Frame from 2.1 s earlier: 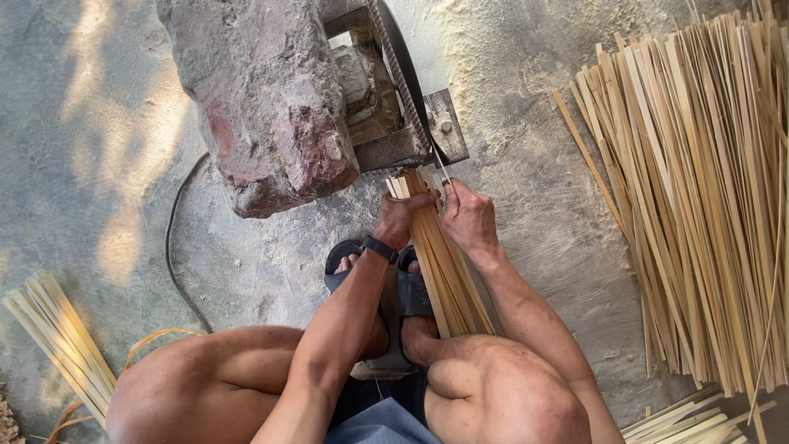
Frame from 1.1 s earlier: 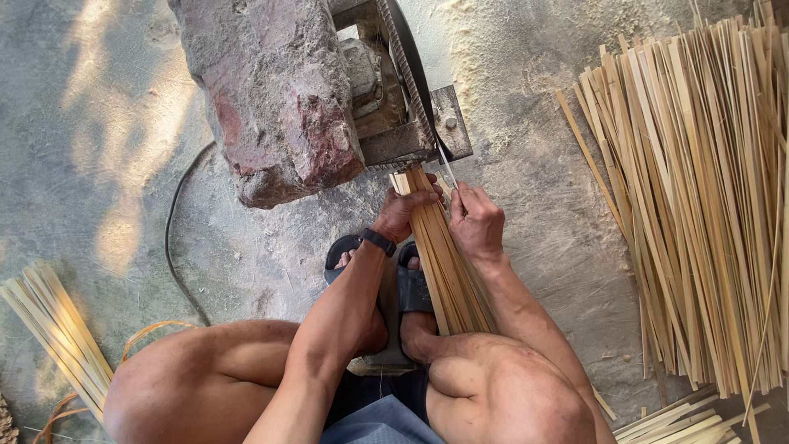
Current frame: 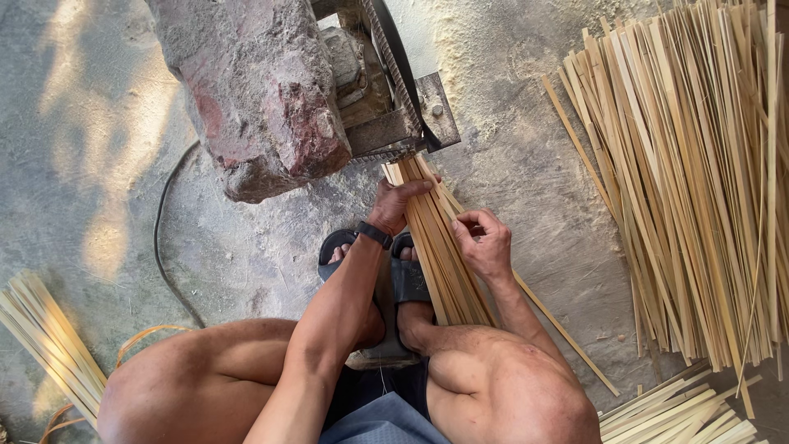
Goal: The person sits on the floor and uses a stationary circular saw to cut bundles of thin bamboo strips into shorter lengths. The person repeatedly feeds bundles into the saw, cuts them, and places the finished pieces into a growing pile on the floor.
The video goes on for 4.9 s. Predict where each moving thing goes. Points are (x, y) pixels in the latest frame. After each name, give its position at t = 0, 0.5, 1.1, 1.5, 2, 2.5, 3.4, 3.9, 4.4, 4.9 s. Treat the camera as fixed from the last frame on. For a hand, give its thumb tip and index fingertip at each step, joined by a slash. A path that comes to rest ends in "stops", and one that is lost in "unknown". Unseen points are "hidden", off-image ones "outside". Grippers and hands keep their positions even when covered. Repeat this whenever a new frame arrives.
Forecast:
thin bamboo strip: (483, 253) (496, 251) (492, 257) (494, 257) (492, 255) (496, 257) (496, 270) hidden hidden hidden
thin bamboo strip: hidden hidden hidden hidden hidden hidden hidden (497, 268) (486, 253) (492, 258)
right hand: (456, 221)/(457, 220) (467, 200)/(471, 204) (454, 191)/(458, 194) (458, 199)/(460, 189) (448, 181)/(448, 175) (460, 202)/(461, 189) (463, 225)/(476, 204) (466, 207)/(464, 196) (438, 167)/(437, 177) (459, 195)/(459, 185)

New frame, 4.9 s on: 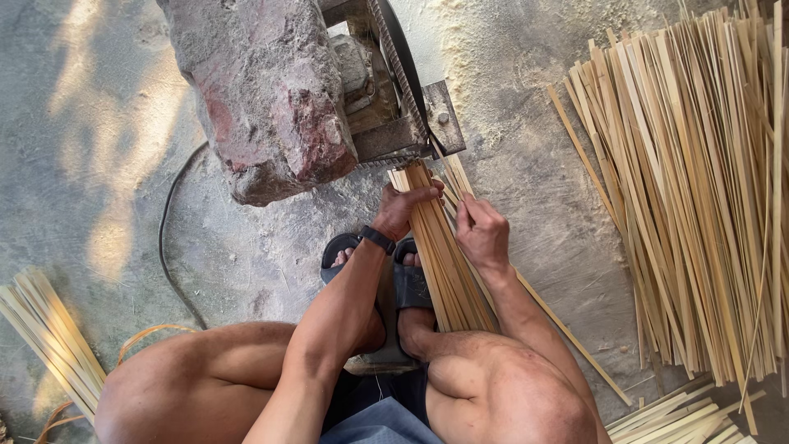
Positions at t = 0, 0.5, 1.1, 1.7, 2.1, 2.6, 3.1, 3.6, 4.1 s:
thin bamboo strip: hidden hidden hidden hidden (491, 271) (489, 258) (499, 268) (508, 271) (503, 282)
left hand: (434, 192)/(435, 184) (433, 191)/(433, 182) (430, 191)/(429, 183) (434, 188)/(422, 186) (432, 196)/(429, 188) (433, 190)/(431, 186) (439, 190)/(409, 183) (423, 196)/(414, 178) (418, 197)/(418, 188)
right hand: (461, 203)/(462, 193) (466, 206)/(468, 201) (465, 208)/(464, 198) (465, 215)/(469, 203) (459, 225)/(466, 212) (443, 175)/(444, 168) (469, 208)/(469, 198) (480, 212)/(476, 206) (460, 223)/(466, 221)

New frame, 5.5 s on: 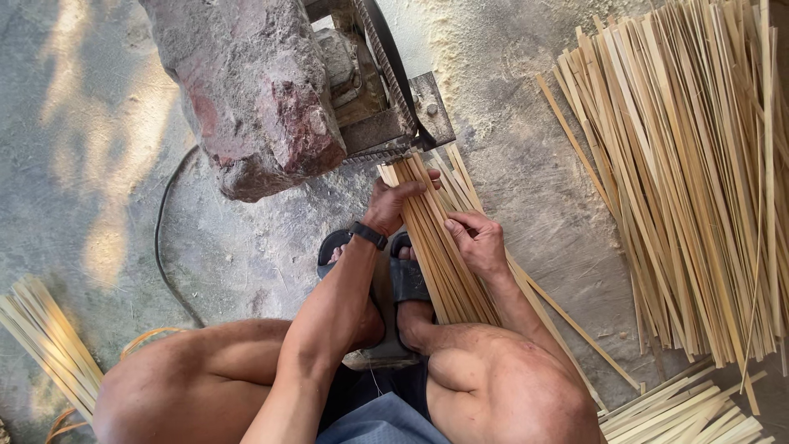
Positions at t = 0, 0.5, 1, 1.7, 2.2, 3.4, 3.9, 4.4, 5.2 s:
thin bamboo strip: (475, 259) (474, 260) (485, 255) (491, 260) (483, 248) (484, 259) hidden hidden hidden
right hand: (447, 220)/(447, 213) (449, 225)/(453, 219) (446, 189)/(448, 180) (462, 209)/(462, 199) (433, 165)/(435, 156) (448, 225)/(456, 205) (443, 174)/(440, 169) (449, 218)/(452, 208) (451, 221)/(458, 205)

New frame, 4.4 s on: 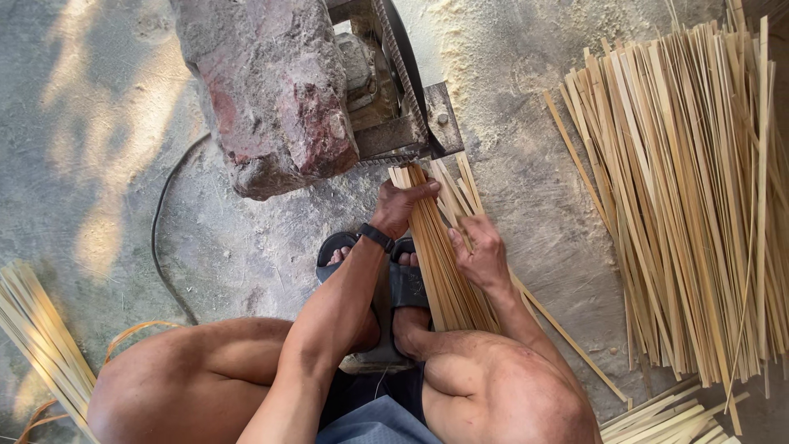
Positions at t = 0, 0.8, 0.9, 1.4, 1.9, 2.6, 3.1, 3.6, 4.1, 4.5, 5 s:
left hand: (435, 186)/(430, 180) (434, 186)/(416, 183) (434, 185)/(407, 182) (429, 182)/(416, 183) (432, 183)/(429, 179) (435, 184)/(432, 183) (438, 183)/(439, 180) (433, 184)/(430, 184) (435, 188)/(433, 173) (434, 186)/(429, 186) (433, 188)/(435, 184)
right hand: (453, 227)/(456, 218) (454, 230)/(462, 215) (456, 225)/(458, 219) (455, 199)/(457, 189) (443, 175)/(445, 170) (441, 173)/(443, 166) (465, 214)/(466, 203) (444, 178)/(444, 167) (451, 190)/(453, 182) (453, 192)/(453, 187) (461, 220)/(462, 207)

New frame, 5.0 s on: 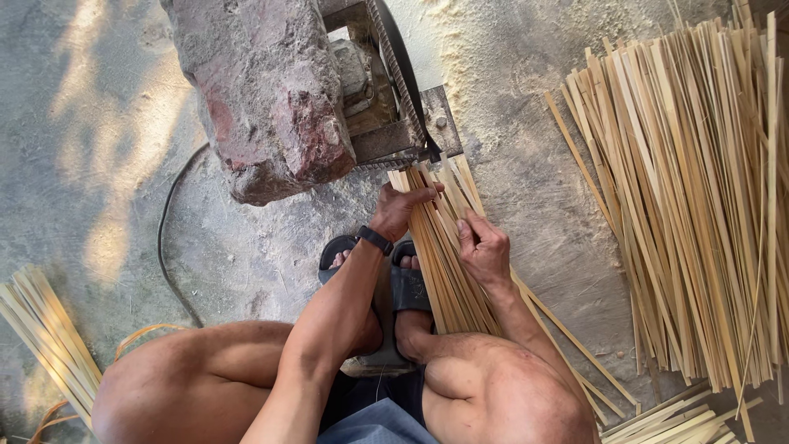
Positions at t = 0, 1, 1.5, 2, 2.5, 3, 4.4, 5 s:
right hand: (460, 223)/(462, 211) (461, 216)/(460, 207) (443, 182)/(442, 184) (471, 228)/(461, 226) (451, 193)/(453, 184) (462, 223)/(469, 208) (443, 184)/(444, 174) (462, 212)/(462, 201)

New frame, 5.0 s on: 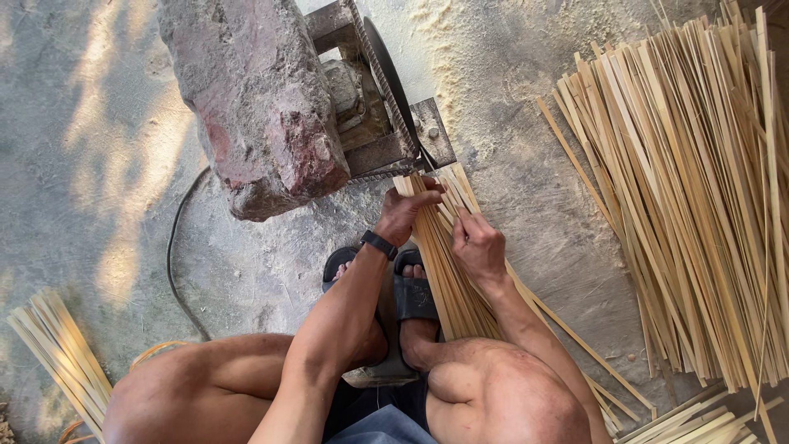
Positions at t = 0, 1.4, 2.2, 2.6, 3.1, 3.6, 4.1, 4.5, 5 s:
thin bamboo strip: hidden hidden hidden hidden (483, 265) (490, 277) (486, 269) (498, 283) (484, 265)
left hand: (437, 195)/(433, 183) (429, 193)/(427, 198) (426, 197)/(424, 196) (431, 191)/(430, 184) (426, 202)/(424, 198) (431, 198)/(431, 194) (427, 198)/(423, 200) stops
right hand: (457, 219)/(457, 208) (437, 186)/(438, 184) (432, 183)/(435, 175) (457, 230)/(459, 217) (437, 188)/(439, 180) (455, 226)/(455, 219) (439, 191)/(441, 183) (456, 238)/(462, 221) (433, 184)/(434, 176)

